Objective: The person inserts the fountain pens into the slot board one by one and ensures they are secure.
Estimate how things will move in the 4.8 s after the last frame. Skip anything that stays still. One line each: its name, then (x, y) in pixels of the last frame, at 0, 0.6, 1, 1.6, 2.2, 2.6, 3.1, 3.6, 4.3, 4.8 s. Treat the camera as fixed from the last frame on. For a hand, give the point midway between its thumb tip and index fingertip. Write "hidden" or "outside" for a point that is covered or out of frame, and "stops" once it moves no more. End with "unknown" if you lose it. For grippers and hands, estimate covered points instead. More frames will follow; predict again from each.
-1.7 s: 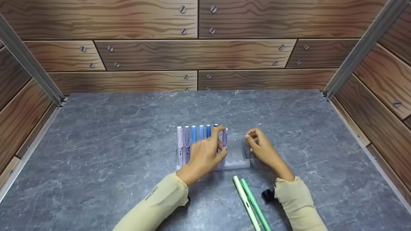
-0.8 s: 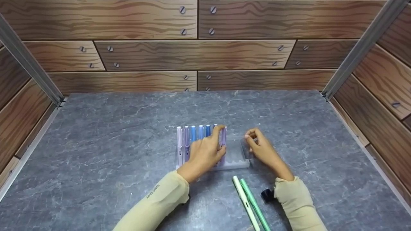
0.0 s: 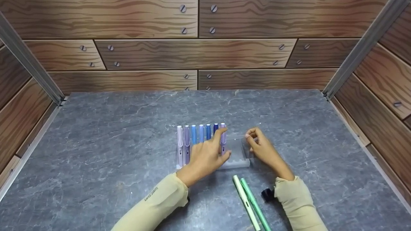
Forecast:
left hand: (234, 142) (240, 159) (242, 169) (242, 184) (241, 185) (239, 184) (239, 186) (240, 189) (243, 187) (243, 183)

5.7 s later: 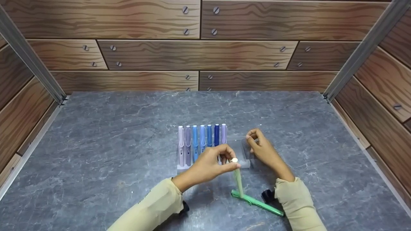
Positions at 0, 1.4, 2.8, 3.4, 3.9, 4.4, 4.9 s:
pale green fountain pen: (239, 180) (229, 147) stops
left hand: (243, 165) (235, 135) (240, 137) (241, 138) (241, 139) (242, 141) (239, 138)

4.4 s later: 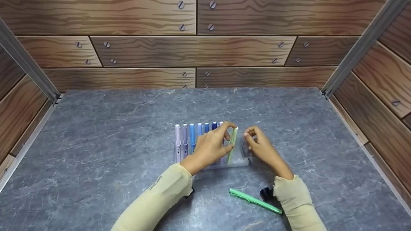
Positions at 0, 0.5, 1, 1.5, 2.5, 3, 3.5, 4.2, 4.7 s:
left hand: (240, 139) (237, 136) (235, 134) (235, 133) (241, 160) (243, 178) (239, 189) (238, 195) (236, 194)

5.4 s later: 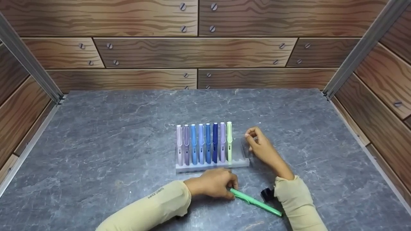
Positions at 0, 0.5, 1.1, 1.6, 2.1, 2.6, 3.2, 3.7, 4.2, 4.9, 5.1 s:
bright green fountain pen: (256, 202) (254, 201) (253, 196) (250, 189) (232, 185) (232, 174) (235, 160) (236, 148) (239, 146) stops
left hand: (239, 195) (240, 193) (244, 187) (244, 180) (243, 170) (242, 158) (242, 146) (242, 133) stops

